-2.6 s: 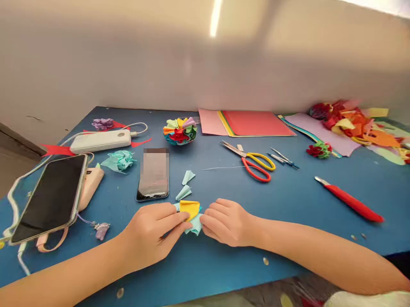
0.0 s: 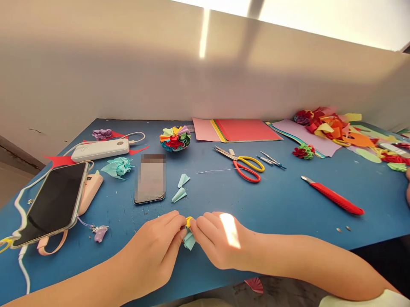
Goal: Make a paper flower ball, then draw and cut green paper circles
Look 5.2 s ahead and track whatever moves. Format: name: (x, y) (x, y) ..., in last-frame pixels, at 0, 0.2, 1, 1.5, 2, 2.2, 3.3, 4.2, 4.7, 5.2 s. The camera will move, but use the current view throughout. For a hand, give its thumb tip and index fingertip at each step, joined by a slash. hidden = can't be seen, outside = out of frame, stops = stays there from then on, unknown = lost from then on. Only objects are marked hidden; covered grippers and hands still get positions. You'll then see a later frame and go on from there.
small unfinished multicolored paper flower ball: (189, 232) (190, 227) (187, 229) (190, 229) (191, 229) (190, 236) (189, 228) (194, 241) stops
left hand: (182, 231)/(185, 240) (183, 227)/(185, 237) (176, 229)/(189, 228) (178, 249)/(189, 240) (177, 244)/(190, 237) (177, 222)/(190, 214) (192, 213)/(191, 225) (188, 219)/(184, 234) (189, 220)/(184, 236) (188, 224)/(194, 231)
right hand: (202, 227)/(212, 243) (200, 230)/(208, 240) (194, 236)/(200, 231) (201, 231)/(192, 215) (199, 226)/(198, 224) (199, 223)/(199, 225) (198, 217)/(198, 222) (200, 222)/(199, 228) (204, 222)/(207, 228) (202, 220)/(210, 229)

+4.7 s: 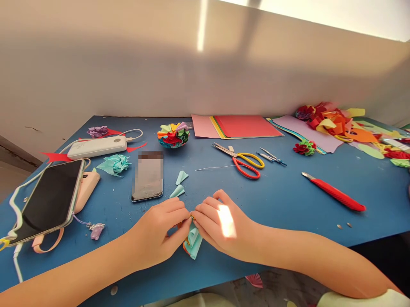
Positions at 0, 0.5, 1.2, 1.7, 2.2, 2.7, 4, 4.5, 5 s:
small unfinished multicolored paper flower ball: (193, 238) (193, 237) (193, 239) (193, 239) (193, 240) (194, 238) (190, 219) (189, 225) (190, 227)
left hand: (186, 218)/(181, 234) (185, 222)/(192, 229) (184, 224)/(183, 237) (184, 224)/(185, 236) (183, 229)/(186, 239) (185, 231)/(187, 239) (182, 223)/(194, 198) (186, 224)/(194, 215) (185, 222)/(192, 226)
right hand: (202, 220)/(205, 226) (200, 218)/(208, 226) (205, 219)/(209, 230) (197, 223)/(197, 225) (197, 223)/(198, 227) (198, 223)/(201, 227) (199, 227)/(200, 210) (199, 220)/(195, 217) (193, 225)/(198, 224)

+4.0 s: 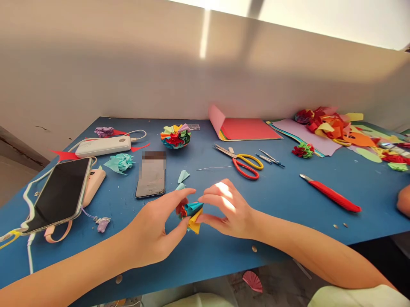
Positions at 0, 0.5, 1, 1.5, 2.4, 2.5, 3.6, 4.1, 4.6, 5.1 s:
small unfinished multicolored paper flower ball: (191, 213) (190, 218) (191, 221) (193, 226) (192, 245) (191, 246) (195, 240) (195, 242) (194, 248) (195, 242)
left hand: (184, 217)/(195, 193) (187, 217)/(195, 210) (186, 216)/(193, 219) (187, 218)/(190, 224) (190, 223)/(184, 239) (192, 225)/(184, 242) (190, 222)/(190, 236) (188, 226)/(188, 240) (188, 231)/(185, 247) (187, 231)/(187, 243)
right hand: (199, 220)/(201, 205) (199, 214)/(196, 211) (193, 219)/(198, 219) (196, 215)/(198, 218) (200, 234)/(202, 230) (198, 234)/(201, 232) (203, 222)/(203, 228) (202, 224)/(206, 231) (200, 230)/(202, 234) (200, 227)/(203, 234)

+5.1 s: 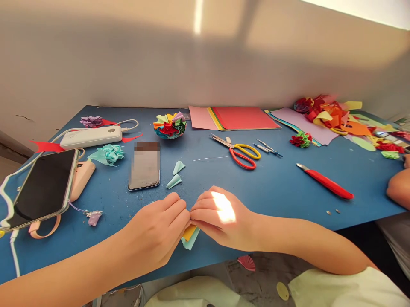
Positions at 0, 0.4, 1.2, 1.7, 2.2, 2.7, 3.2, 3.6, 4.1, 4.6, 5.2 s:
small unfinished multicolored paper flower ball: (190, 233) (190, 227) (187, 200) (185, 195) (187, 203) (187, 210) (185, 206) (187, 217) (186, 221) (187, 225) (187, 237)
left hand: (182, 222)/(181, 234) (182, 218)/(185, 228) (186, 197)/(196, 189) (179, 192)/(184, 184) (184, 198)/(190, 192) (185, 205)/(197, 198) (184, 214)/(193, 194) (182, 211)/(192, 218) (182, 214)/(187, 221) (183, 217)/(192, 224) (185, 220)/(193, 234)
right hand: (195, 219)/(198, 225) (199, 213)/(194, 220) (207, 195)/(199, 197) (204, 202)/(197, 201) (199, 205)/(196, 195) (198, 207)/(194, 205) (196, 203)/(194, 202) (188, 223)/(196, 217) (190, 224)/(197, 222) (196, 222)/(199, 228) (193, 229)/(194, 226)

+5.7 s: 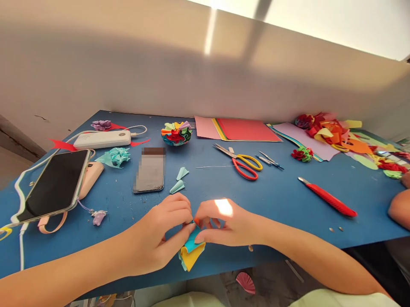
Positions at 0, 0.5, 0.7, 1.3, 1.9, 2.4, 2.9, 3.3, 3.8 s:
small unfinished multicolored paper flower ball: (191, 245) (193, 236) (194, 234) (194, 234) (198, 236) (198, 238) (197, 235) (194, 219) (195, 231)
left hand: (189, 224)/(188, 239) (188, 220)/(195, 230) (188, 217)/(193, 227) (191, 223)/(189, 240) (188, 223)/(192, 236) (186, 227)/(190, 236) (190, 225)/(191, 236) (194, 219)/(188, 240) (182, 231)/(193, 228)
right hand: (197, 235)/(198, 230) (198, 222)/(197, 223) (199, 220)/(195, 221) (202, 228)/(206, 234) (202, 223)/(200, 227) (201, 226)/(198, 230) (200, 222)/(207, 226) (200, 231)/(197, 218) (198, 228)/(200, 228)

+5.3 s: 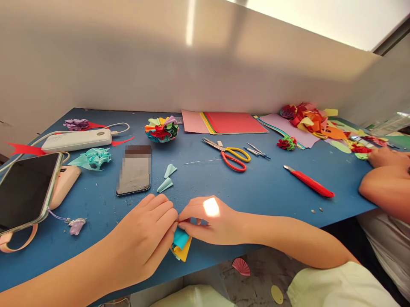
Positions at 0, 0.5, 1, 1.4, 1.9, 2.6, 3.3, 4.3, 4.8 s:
small unfinished multicolored paper flower ball: (181, 241) (180, 237) (179, 223) (180, 235) (178, 237) (175, 210) (177, 218) stops
left hand: (171, 225)/(171, 238) (175, 223)/(168, 240) (172, 223)/(174, 233) (174, 224)/(180, 226) (170, 228)/(175, 238) (170, 242)/(178, 234) (171, 257)/(180, 247) (177, 206)/(188, 198) (176, 214)/(185, 198)
right hand: (183, 227)/(182, 229) (183, 226)/(195, 229) (189, 219)/(196, 225) (184, 225)/(185, 224) (182, 227)/(183, 225) (188, 233)/(183, 210) (186, 227)/(185, 213) (188, 217)/(188, 216) (188, 213)/(187, 210)

